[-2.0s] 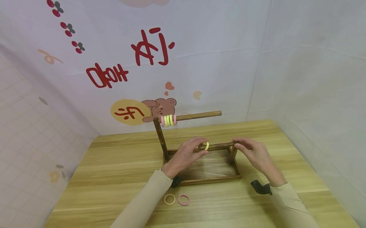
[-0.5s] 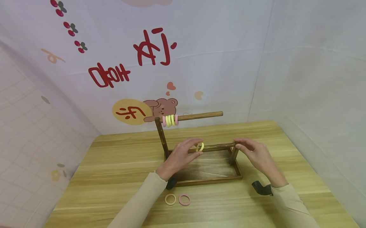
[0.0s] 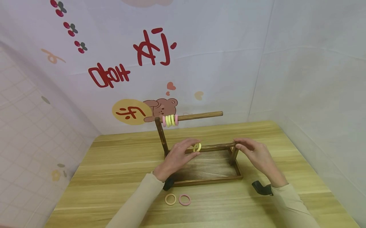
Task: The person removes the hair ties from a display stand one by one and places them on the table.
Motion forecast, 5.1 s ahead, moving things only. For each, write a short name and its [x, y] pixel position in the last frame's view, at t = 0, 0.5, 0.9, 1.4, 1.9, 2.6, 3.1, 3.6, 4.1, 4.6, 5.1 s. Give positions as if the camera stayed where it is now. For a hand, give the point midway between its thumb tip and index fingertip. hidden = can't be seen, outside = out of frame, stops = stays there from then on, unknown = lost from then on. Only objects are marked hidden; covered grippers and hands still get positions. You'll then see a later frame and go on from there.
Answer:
yellow hair tie: [197, 148] [196, 150] [196, 153] [197, 155] [198, 159] [199, 167] [200, 174] [201, 180] [201, 185] [201, 191] [201, 195]
left hand: [201, 149] [200, 153] [200, 155] [200, 157] [201, 162] [203, 170] [205, 177] [206, 185] [206, 190] [207, 196] [206, 199]

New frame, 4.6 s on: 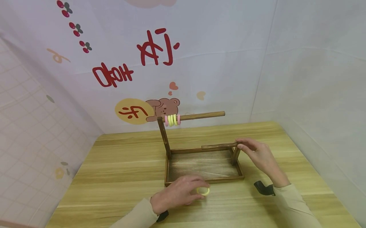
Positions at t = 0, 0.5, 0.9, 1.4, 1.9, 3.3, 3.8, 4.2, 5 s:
yellow hair tie: [203, 191] [203, 194] [204, 197] stops
left hand: [208, 195] [208, 198] [208, 202] [209, 204] [209, 205] [209, 191] [203, 178] [194, 165] [168, 138]

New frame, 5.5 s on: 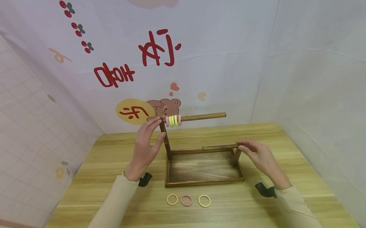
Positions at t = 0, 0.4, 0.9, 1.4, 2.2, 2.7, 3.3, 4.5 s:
right hand: [240, 146] [240, 146] [240, 146] [240, 146] [227, 139] [208, 130] [191, 124] [178, 122]

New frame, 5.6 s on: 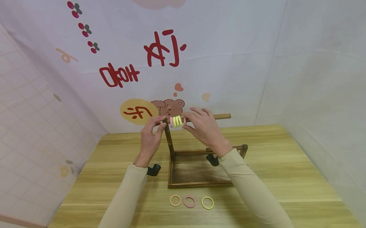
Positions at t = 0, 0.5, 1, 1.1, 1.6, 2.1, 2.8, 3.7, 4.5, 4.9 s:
light pink hair tie: [185, 121] [187, 121] [191, 120] [191, 120] [195, 119] [199, 118] [203, 118] [209, 117] [214, 117] [216, 117]
right hand: [183, 122] [186, 121] [190, 120] [190, 120] [194, 119] [197, 119] [202, 119] [208, 120] [213, 120] [215, 119]

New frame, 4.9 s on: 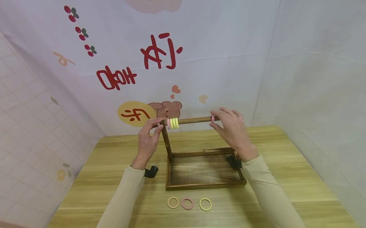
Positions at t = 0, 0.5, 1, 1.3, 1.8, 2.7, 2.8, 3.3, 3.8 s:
light pink hair tie: [213, 118] [217, 118] [219, 118] [221, 117] [223, 117] [227, 118] [228, 118] [230, 119] [232, 121]
right hand: [212, 121] [215, 121] [218, 120] [220, 119] [223, 121] [226, 119] [227, 118] [230, 119] [231, 122]

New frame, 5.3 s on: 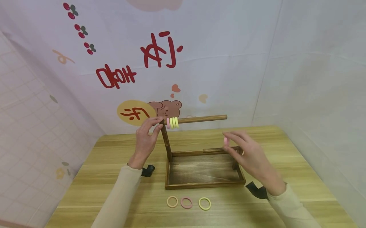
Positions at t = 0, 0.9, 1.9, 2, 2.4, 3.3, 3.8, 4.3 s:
light pink hair tie: [226, 142] [224, 158] [222, 176] [222, 178] [220, 184] [219, 196] [219, 198] [218, 199]
right hand: [224, 142] [222, 160] [220, 178] [220, 180] [219, 188] [217, 199] [217, 201] [216, 203]

